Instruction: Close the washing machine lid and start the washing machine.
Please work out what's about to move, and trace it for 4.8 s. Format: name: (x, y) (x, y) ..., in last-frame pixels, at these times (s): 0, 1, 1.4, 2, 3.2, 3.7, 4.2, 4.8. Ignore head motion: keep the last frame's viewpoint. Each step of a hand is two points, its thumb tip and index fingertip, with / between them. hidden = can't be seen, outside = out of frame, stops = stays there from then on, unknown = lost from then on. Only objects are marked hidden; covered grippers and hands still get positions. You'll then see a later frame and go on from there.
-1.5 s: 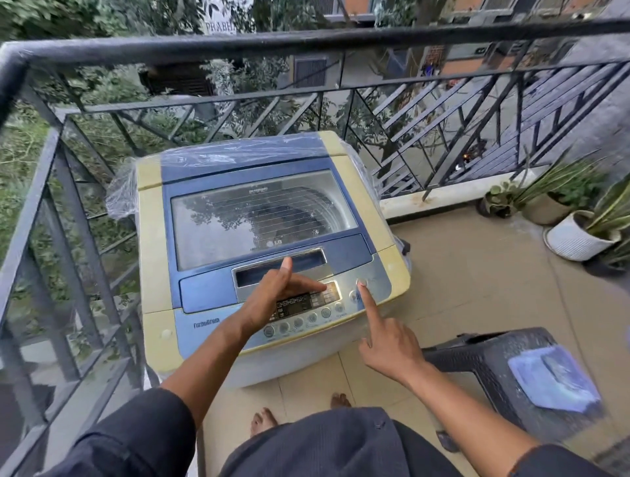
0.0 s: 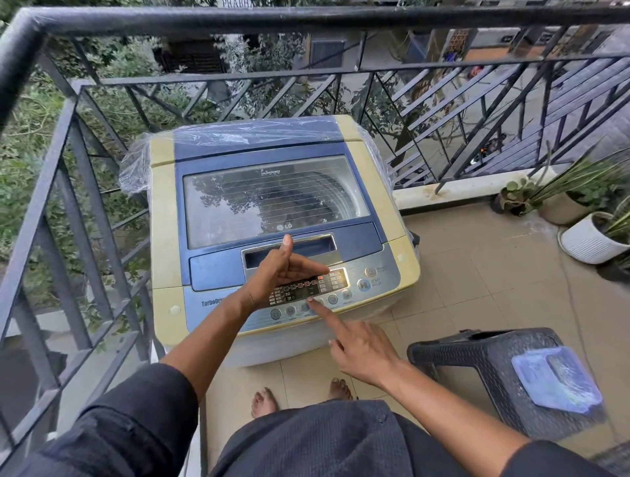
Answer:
right hand: (334, 334)/(319, 288) (319, 341)/(301, 295) (321, 347)/(297, 299) (325, 346)/(295, 301) (353, 341)/(340, 293) (372, 334)/(369, 284) stops

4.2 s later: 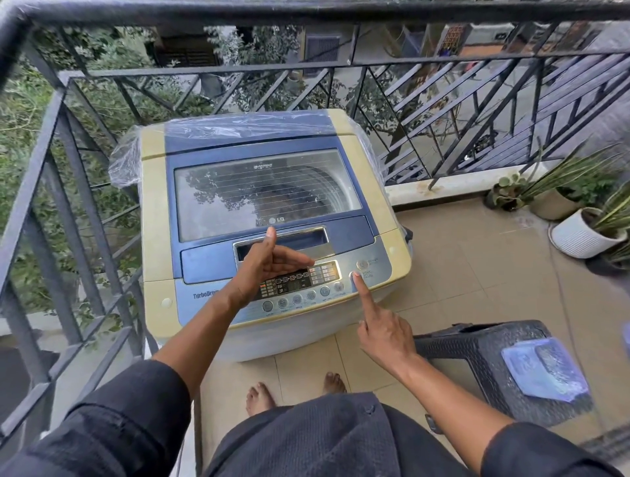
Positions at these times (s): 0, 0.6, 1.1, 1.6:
left hand: (273, 230)/(307, 264) (273, 229)/(308, 263) (272, 231)/(308, 262) (273, 236)/(293, 253)
right hand: (366, 324)/(361, 273) (367, 322)/(361, 273) (368, 309)/(359, 269) (351, 264)/(345, 263)

